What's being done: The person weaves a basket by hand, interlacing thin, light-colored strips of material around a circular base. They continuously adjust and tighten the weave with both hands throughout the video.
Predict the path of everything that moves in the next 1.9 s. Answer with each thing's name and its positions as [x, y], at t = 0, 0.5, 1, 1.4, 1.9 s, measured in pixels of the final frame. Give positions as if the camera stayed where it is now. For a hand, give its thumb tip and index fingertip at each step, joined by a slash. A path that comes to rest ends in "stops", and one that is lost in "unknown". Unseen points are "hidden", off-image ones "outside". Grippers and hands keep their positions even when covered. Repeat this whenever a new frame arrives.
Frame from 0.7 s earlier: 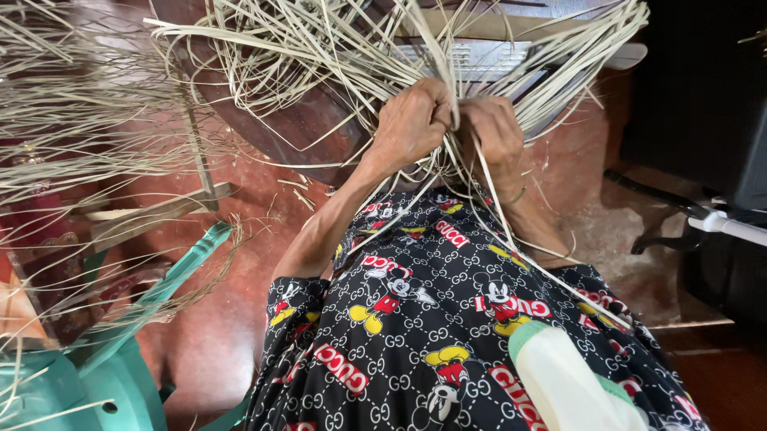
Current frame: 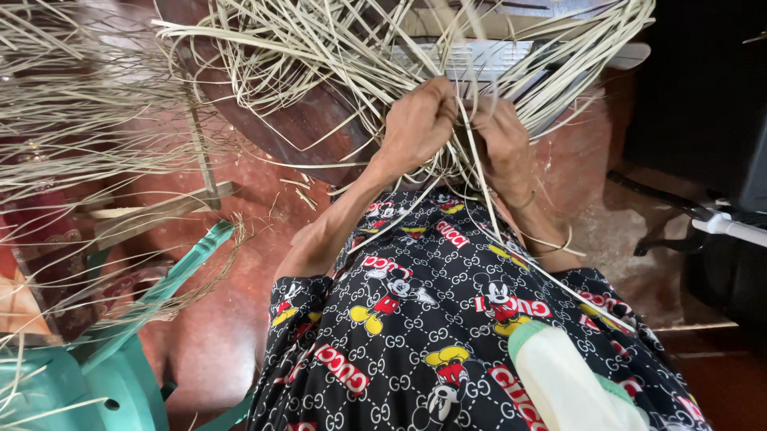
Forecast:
left hand: [441, 110]/[448, 112] [453, 116]/[451, 104] [443, 115]/[458, 112] [447, 106]/[448, 113] [444, 91]/[448, 100]
right hand: [460, 119]/[463, 118] [459, 93]/[470, 84] [479, 162]/[463, 112] [576, 164]/[554, 164] [446, 143]/[460, 126]

